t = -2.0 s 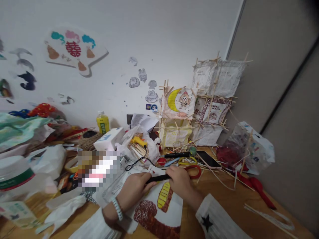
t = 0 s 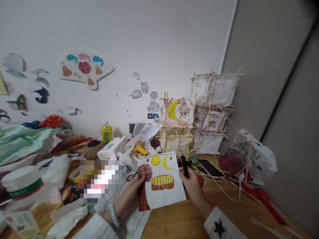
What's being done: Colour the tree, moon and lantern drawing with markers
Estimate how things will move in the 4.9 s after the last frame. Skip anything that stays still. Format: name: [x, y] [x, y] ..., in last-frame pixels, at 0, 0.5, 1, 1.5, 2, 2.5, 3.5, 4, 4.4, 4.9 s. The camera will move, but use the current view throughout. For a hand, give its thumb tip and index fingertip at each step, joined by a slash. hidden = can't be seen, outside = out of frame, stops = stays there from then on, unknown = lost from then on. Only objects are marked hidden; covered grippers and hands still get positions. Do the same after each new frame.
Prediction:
tree, moon and lantern drawing: [159, 181] [165, 185] [154, 190] [155, 196] [159, 194] [160, 194] [164, 212] stops
black marker: [185, 167] [190, 165] [190, 163] [185, 166] [176, 163] [178, 165] stops
black marker with yellow end: [180, 164] [180, 164] [180, 164] [180, 164] [180, 164] [181, 158] [170, 174] [168, 176] [180, 196] [171, 183]
left hand: [147, 175]/[152, 171] [142, 171]/[156, 172] [140, 177]/[142, 174] [142, 186]/[147, 183] [147, 206]/[147, 206] [149, 200]/[149, 204] [155, 190]/[156, 189] [158, 193]/[159, 182] [158, 198]/[165, 182] [159, 196]/[160, 197]
right hand: [179, 172]/[179, 172] [183, 171]/[182, 171] [187, 168]/[186, 167] [192, 172]/[186, 167] [179, 165]/[177, 161] [181, 164]/[182, 162] [172, 180]/[168, 172] [169, 176]/[165, 176] [162, 184]/[162, 201] [164, 188]/[160, 192]

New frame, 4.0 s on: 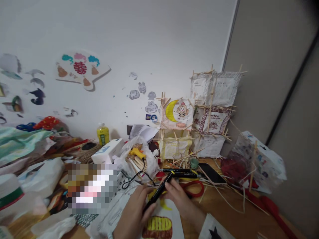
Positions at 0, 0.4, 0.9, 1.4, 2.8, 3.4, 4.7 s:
black marker with yellow end: [159, 191] [171, 217] [161, 202] [159, 192] [159, 185] [167, 199] [168, 202]
left hand: [153, 202]/[155, 190] [153, 209]/[161, 190] [154, 206]/[155, 206] [137, 190]/[136, 190] [156, 208]/[156, 213] [157, 217]/[157, 214] [158, 217]/[156, 214]
right hand: [165, 183]/[161, 183] [157, 193]/[157, 211] [158, 199]/[154, 202] [169, 182]/[162, 186] [169, 186]/[163, 182] [169, 217]/[167, 219] [168, 223]/[167, 228]

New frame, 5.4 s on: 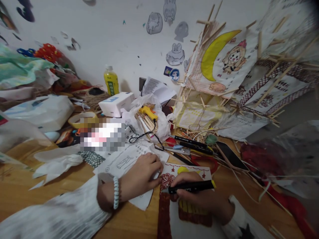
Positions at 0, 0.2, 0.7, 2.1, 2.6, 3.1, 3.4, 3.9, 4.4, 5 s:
black marker with yellow end: [190, 187] [191, 186] [191, 185] [190, 180] [189, 179] [191, 178] [191, 178] [191, 176] [192, 176] [193, 175]
left hand: [160, 178]/[160, 175] [160, 178]/[160, 174] [161, 178]/[160, 175] [160, 170]/[161, 172] stops
right hand: [174, 192]/[171, 192] [175, 191]/[172, 190] [175, 188]/[173, 188] [176, 181]/[171, 180] [175, 180]/[171, 177] [177, 179]/[173, 177] [177, 178]/[174, 177] [177, 178]/[175, 177] [179, 177]/[175, 176] [180, 177]/[178, 176]

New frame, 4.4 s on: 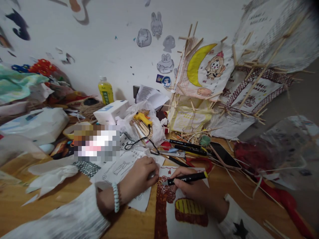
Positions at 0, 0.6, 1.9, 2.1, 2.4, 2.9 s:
right hand: [174, 180]/[171, 179] [175, 179]/[173, 179] [176, 184]/[175, 186] [175, 185]/[174, 186] stops

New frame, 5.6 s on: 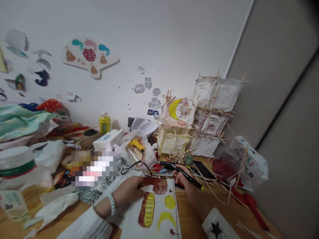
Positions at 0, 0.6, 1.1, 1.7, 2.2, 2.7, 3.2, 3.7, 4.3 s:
black marker with yellow end: [189, 178] [180, 189] [178, 186] [178, 186] [178, 185] [178, 185] [176, 188] [178, 188] [179, 187]
right hand: [180, 171]/[176, 170] [168, 196]/[165, 199] [163, 192]/[165, 196] [162, 195]/[165, 198] [162, 194]/[165, 197] [162, 193]/[165, 196] [162, 194]/[164, 195] [163, 193]/[165, 195] [163, 191]/[167, 194]

